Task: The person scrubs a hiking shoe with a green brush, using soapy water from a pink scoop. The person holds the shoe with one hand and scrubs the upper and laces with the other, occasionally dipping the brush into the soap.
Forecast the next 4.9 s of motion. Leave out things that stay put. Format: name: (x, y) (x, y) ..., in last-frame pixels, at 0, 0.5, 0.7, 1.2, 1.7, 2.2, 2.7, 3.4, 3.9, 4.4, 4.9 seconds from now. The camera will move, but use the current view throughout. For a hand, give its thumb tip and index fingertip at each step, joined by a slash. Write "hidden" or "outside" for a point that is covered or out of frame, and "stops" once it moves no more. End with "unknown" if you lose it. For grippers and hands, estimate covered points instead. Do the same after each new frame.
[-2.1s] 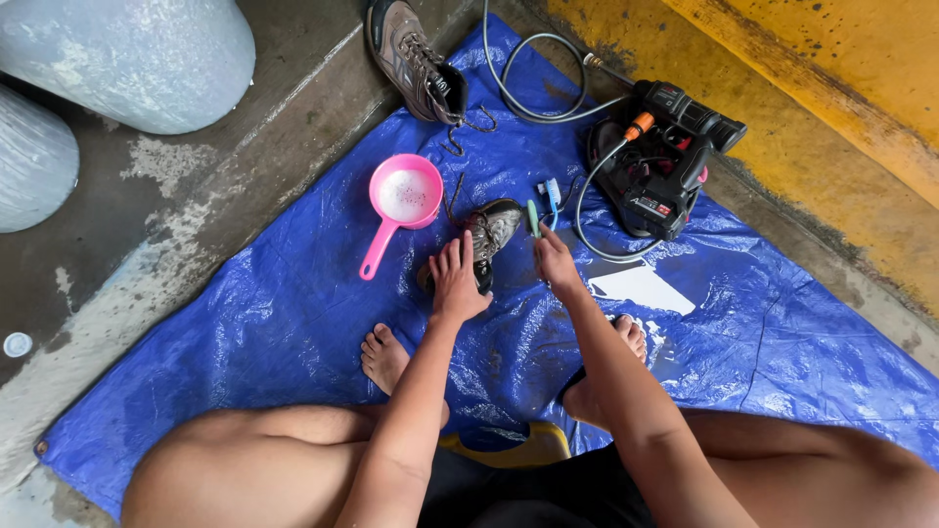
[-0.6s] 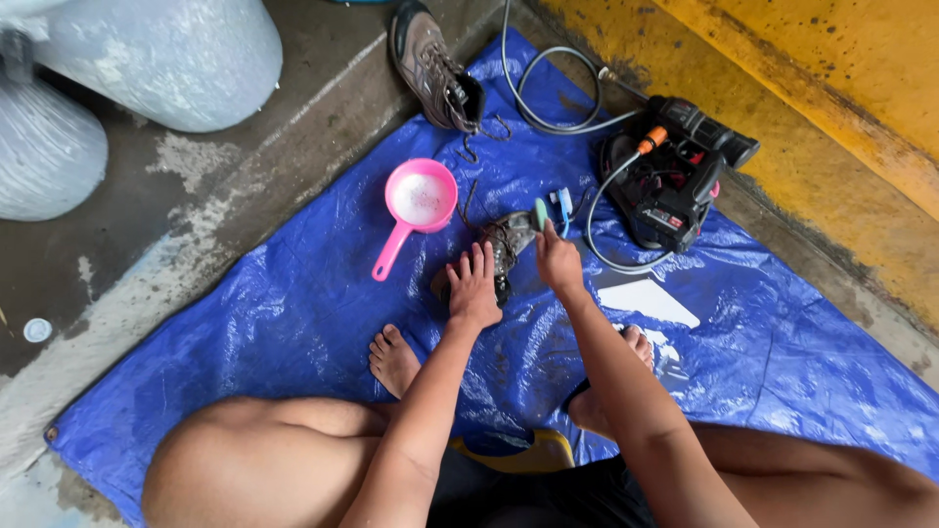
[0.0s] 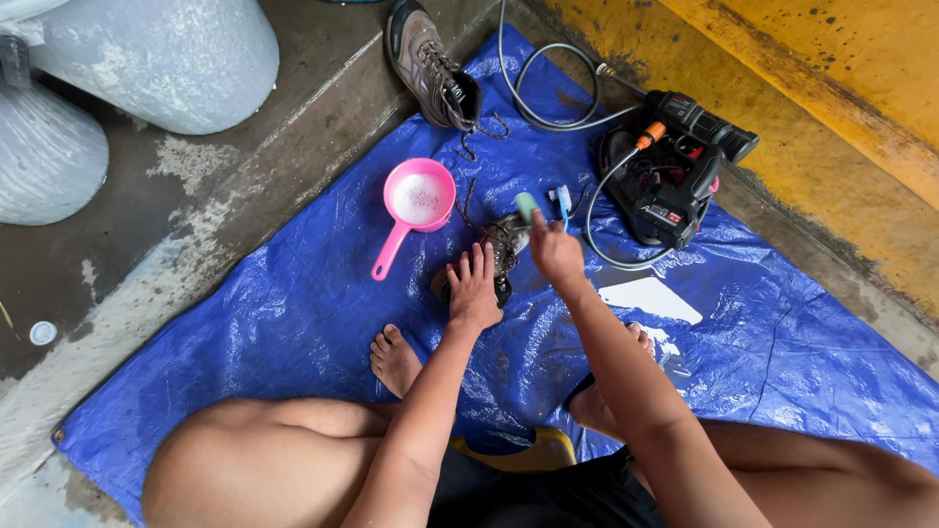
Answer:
green scrub brush: (528, 210) (482, 225) (487, 226) (540, 248) (487, 214) (550, 235) (493, 211) (489, 218) (486, 222) (490, 230) (495, 216)
left hand: (492, 311)/(488, 246) (495, 309)/(487, 245) (498, 311)/(487, 244) (511, 312)/(482, 239) (500, 275)/(487, 241) (499, 308)/(484, 239) (505, 296)/(459, 237) (511, 303)/(475, 236) stops
right hand: (528, 232)/(531, 210) (498, 248)/(506, 228) (502, 250)/(511, 231) (536, 275)/(555, 270) (499, 240)/(509, 226) (543, 259)/(561, 255) (499, 235)/(508, 211) (438, 207)/(444, 202) (506, 239)/(504, 220) (500, 243)/(493, 220) (506, 233)/(503, 211)

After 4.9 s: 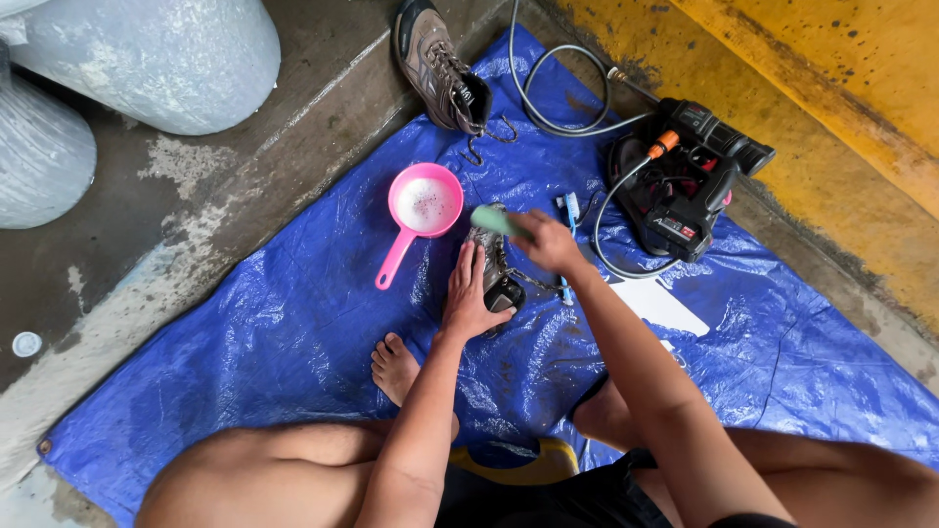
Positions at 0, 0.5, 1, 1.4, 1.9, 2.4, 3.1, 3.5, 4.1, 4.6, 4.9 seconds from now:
green scrub brush: (497, 221) (490, 239) (481, 248) (491, 231) (483, 241) (487, 219) (494, 211) (492, 207) (509, 210) (509, 204) (492, 219)
left hand: (511, 315)/(481, 247) (505, 313)/(474, 243) (487, 307)/(459, 244) (490, 306)/(461, 244) (491, 308)/(463, 244) (491, 310)/(465, 246) (497, 313)/(470, 248) (497, 313)/(470, 248) (496, 314)/(468, 248) (505, 320)/(474, 251) (504, 319)/(474, 250)
right hand: (509, 240)/(506, 217) (505, 256)/(495, 232) (494, 262)/(481, 238) (504, 250)/(496, 224) (496, 255)/(487, 231) (500, 239)/(496, 215) (501, 226)/(498, 206) (497, 225)/(496, 208) (517, 223)/(513, 203) (513, 221)/(518, 203) (496, 236)/(496, 215)

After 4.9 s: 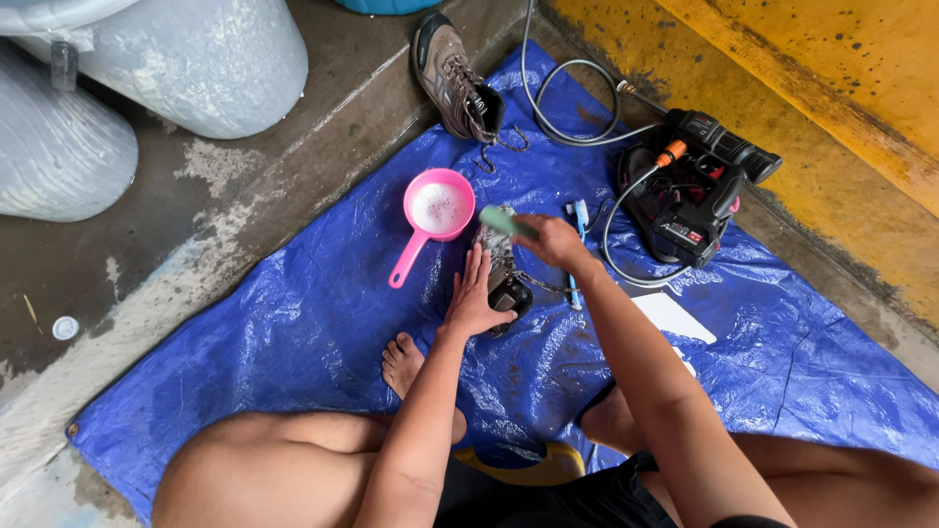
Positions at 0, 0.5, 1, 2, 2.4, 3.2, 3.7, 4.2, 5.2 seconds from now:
green scrub brush: (505, 223) (504, 242) (512, 244) (511, 240) (492, 243) (523, 232) (516, 239) (514, 238) (513, 260)
left hand: (514, 320)/(486, 252) (508, 319)/(483, 251) (484, 305)/(477, 251) (497, 309)/(479, 251) (507, 309)/(482, 253) (483, 298)/(490, 262) (504, 298)/(489, 264) (499, 293)/(489, 265) (496, 291)/(490, 264)
right hand: (508, 239)/(509, 219) (508, 255)/(509, 234) (517, 257)/(517, 240) (521, 255)/(518, 235) (505, 254)/(500, 239) (529, 248)/(534, 233) (523, 257)/(525, 240) (525, 256)/(526, 235) (517, 285)/(522, 257)

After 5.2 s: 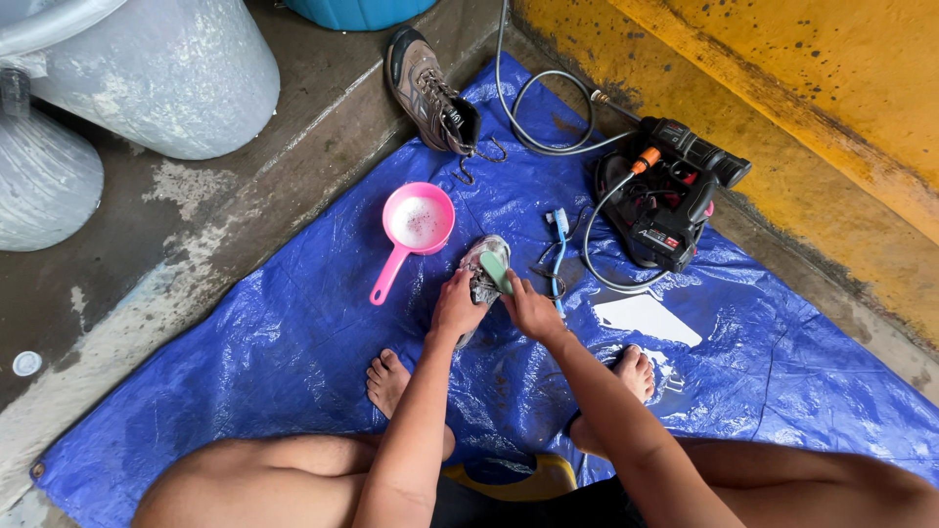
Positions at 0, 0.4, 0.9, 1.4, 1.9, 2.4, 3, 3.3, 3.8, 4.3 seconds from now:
green scrub brush: (496, 271) (483, 268) (491, 270) (510, 265) (505, 270) (520, 258) (521, 249) (516, 273) stops
left hand: (480, 303)/(473, 276) (483, 300)/(474, 273) (471, 299)/(474, 275) (470, 296)/(460, 264) (458, 289)/(457, 259) (470, 301)/(482, 274) (487, 310)/(478, 269) stops
right hand: (501, 296)/(505, 268) (492, 288)/(493, 263) (499, 293)/(500, 269) (518, 290)/(522, 265) (514, 289)/(515, 266) (522, 276)/(530, 260) (513, 272)/(529, 248) (503, 300)/(518, 271) (504, 304)/(518, 276) (506, 307)/(517, 282)

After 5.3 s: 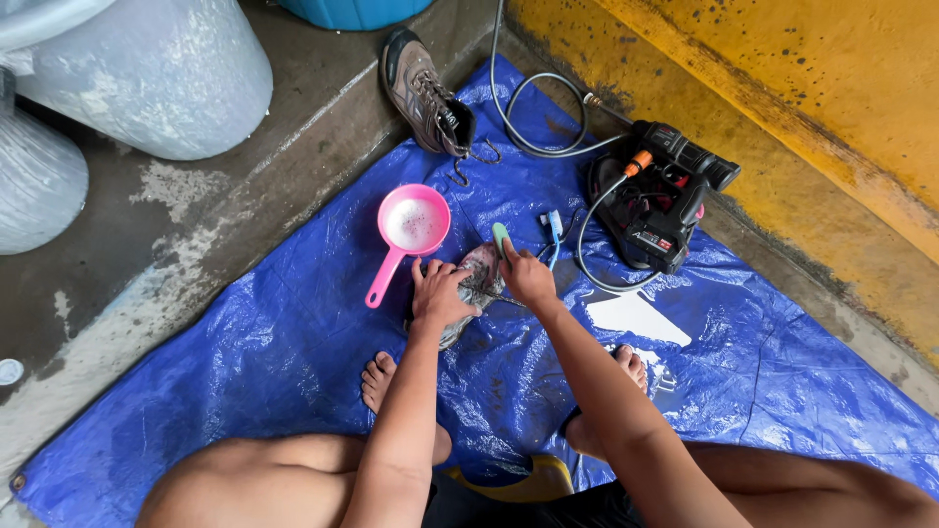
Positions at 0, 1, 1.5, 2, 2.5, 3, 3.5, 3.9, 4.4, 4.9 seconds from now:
green scrub brush: (503, 242) (502, 247) (494, 260) (516, 261) (526, 245) (506, 263) (519, 258) (515, 269) (524, 278) (508, 280)
wet brown hiking shoe: (469, 289) (471, 291) (469, 294) (483, 288) (496, 285) stops
left hand: (480, 310)/(471, 272) (482, 310)/(473, 272) (469, 334)/(470, 272) (469, 319)/(487, 275) (503, 311)/(498, 257) (497, 305)/(490, 268) (492, 304)/(487, 266) (498, 319)/(486, 268) stops
right hand: (500, 263)/(504, 241) (499, 276)/(502, 247) (499, 289)/(495, 261) (517, 289)/(517, 260) (528, 273)/(528, 246) (520, 283)/(508, 262) (531, 283)/(521, 257) (524, 296)/(519, 269) (521, 314)/(524, 284) (527, 304)/(512, 278)

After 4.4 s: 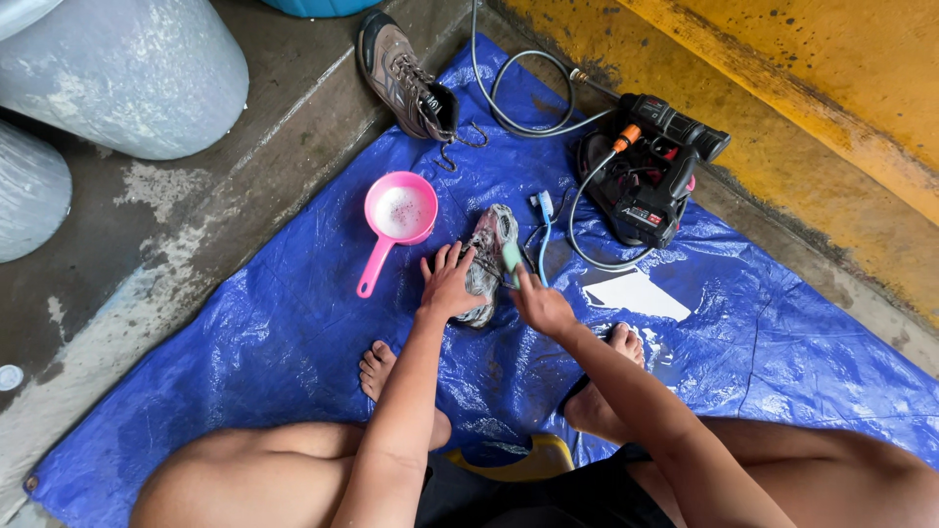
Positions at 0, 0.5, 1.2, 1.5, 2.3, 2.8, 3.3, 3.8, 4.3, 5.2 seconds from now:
green scrub brush: (512, 260) (496, 262) (498, 230) (483, 233) (486, 257) (500, 259) (493, 274) (489, 272) (483, 250) (476, 267)
left hand: (486, 301)/(473, 251) (487, 301)/(475, 252) (493, 305)/(454, 241) (490, 304)/(458, 254) (488, 302)/(461, 255) (487, 301)/(461, 255) (486, 300)/(460, 254) stops
right hand: (510, 295)/(513, 265) (516, 285)/(500, 260) (504, 259)/(499, 236) (489, 263)/(483, 241) (495, 277)/(483, 256) (521, 288)/(506, 258) (512, 298)/(494, 271) (509, 293)/(488, 270) (497, 274)/(485, 254) (492, 292)/(481, 270)

